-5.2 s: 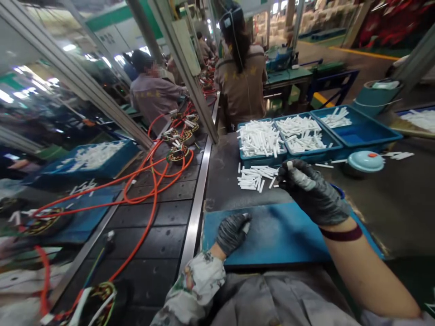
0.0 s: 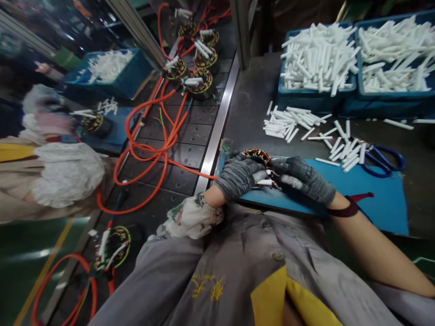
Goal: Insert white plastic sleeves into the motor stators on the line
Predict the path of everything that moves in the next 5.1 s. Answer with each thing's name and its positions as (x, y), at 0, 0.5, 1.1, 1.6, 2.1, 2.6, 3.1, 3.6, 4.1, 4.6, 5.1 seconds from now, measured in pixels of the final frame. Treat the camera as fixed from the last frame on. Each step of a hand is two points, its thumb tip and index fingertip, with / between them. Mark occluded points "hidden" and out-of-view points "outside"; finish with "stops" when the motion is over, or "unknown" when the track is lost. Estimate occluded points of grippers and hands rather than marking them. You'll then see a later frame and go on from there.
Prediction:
copper-wound stator with orange cable: (258, 168) (252, 170) (257, 170) (260, 172) (257, 171) (259, 171) (254, 172) (262, 171) (249, 169) (250, 171) (251, 163)
left hand: (265, 175)/(265, 169) (253, 168)/(250, 172) (269, 166)/(260, 166) (270, 169)/(259, 168) (265, 168)/(264, 145) (261, 179)/(267, 168) (254, 173)/(263, 165) (277, 176)/(278, 165) (249, 199)/(257, 161) (263, 183)/(261, 156) (254, 179)/(260, 174)
right hand: (281, 179)/(269, 167) (255, 170)/(258, 172) (271, 165)/(263, 154) (272, 168)/(269, 160) (287, 166)/(284, 157) (274, 179)/(263, 171) (261, 174)/(259, 175) (274, 171)/(266, 158) (258, 175)/(249, 169) (277, 179)/(275, 197) (319, 161)/(317, 157)

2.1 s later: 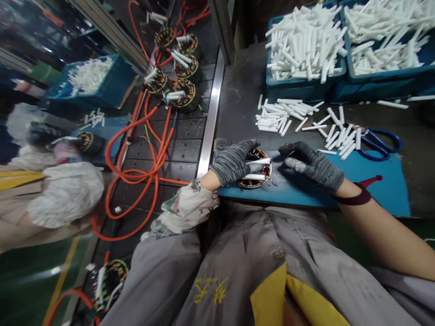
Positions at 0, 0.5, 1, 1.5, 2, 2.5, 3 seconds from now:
copper-wound stator with orange cable: (255, 168) (256, 169) (251, 170) (259, 168) (245, 168) (247, 169) (247, 161)
left hand: (262, 165)/(259, 141) (259, 177)/(264, 164) (251, 172)/(259, 161) (275, 172)/(275, 160) (249, 198)/(253, 158) (261, 180)/(257, 153) (252, 178)/(258, 172)
right hand: (284, 161)/(280, 151) (272, 175)/(260, 169) (258, 172)/(257, 172) (271, 167)/(262, 155) (255, 173)/(246, 168) (275, 176)/(275, 193) (316, 151)/(314, 147)

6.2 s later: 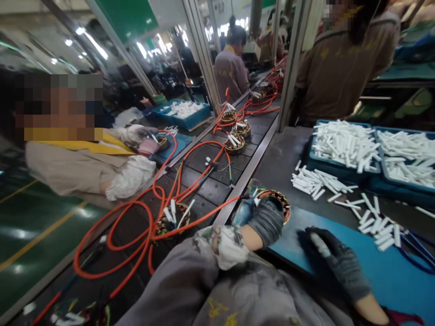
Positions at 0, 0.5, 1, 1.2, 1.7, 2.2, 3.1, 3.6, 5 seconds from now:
copper-wound stator with orange cable: (273, 208) (281, 213) (285, 217) (287, 219) (285, 219) (285, 218) (291, 222) stops
left hand: (281, 230)/(279, 212) (190, 209)/(190, 201) unknown
right hand: (318, 242)/(308, 233) (277, 229)/(270, 212) (317, 237)/(317, 214) (322, 239)/(315, 221) (294, 224)/(287, 215) (286, 222)/(291, 222) (307, 223)/(306, 216) (312, 239)/(308, 232) (300, 227)/(297, 227)

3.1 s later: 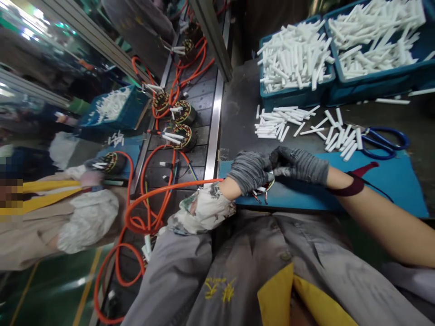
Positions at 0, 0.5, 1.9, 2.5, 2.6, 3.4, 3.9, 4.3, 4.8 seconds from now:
copper-wound stator with orange cable: (262, 177) (261, 177) (260, 177) (263, 178) (261, 178) (246, 168) (249, 166) stops
white plastic sleeve: hidden hidden hidden hidden hidden hidden hidden (285, 166) (269, 175)
left hand: (272, 178)/(265, 172) (266, 170)/(263, 150) (260, 179)/(272, 171) (272, 192)/(270, 161) (259, 202)/(261, 163) (261, 179)/(255, 163) (259, 180)/(258, 170) stops
right hand: (274, 172)/(274, 165) (280, 186)/(276, 180) (266, 180)/(267, 179) (285, 186)/(286, 180) (280, 195)/(278, 188) (267, 176)/(272, 189) (305, 130)/(310, 129) (290, 169)/(283, 166) (270, 175)/(279, 186)

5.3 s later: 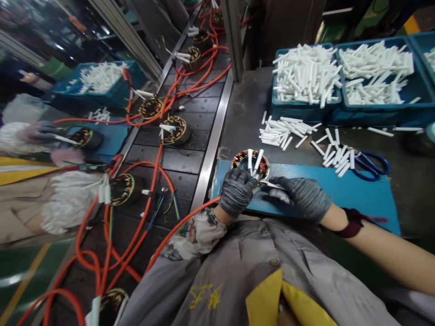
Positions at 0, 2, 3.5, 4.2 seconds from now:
copper-wound stator with orange cable: (250, 169) (173, 101) stops
copper-wound stator with orange cable: hidden (219, 158) (240, 171) (237, 169)
left hand: (258, 185)/(258, 178) (234, 165)/(227, 162) (246, 163)/(245, 162) (238, 166)/(240, 163)
right hand: (267, 189)/(267, 193) (298, 192)/(283, 188) (259, 163)/(266, 176) (242, 165)/(246, 169)

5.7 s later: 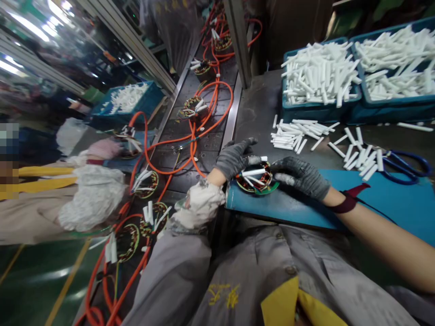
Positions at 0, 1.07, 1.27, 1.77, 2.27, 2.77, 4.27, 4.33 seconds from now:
copper-wound stator with orange cable: (255, 177) (258, 176) (260, 177) (255, 169) (259, 165) (257, 163) (256, 162) (254, 161)
white plastic sleeve: hidden hidden hidden hidden hidden (321, 139) (279, 162) (276, 156)
left hand: (258, 159)/(257, 143) (263, 173)/(266, 166) (274, 167)/(272, 163) (249, 178)/(257, 166) (267, 182)/(268, 163) (265, 177)/(266, 159) (266, 178)/(265, 160) (264, 174)/(261, 156)

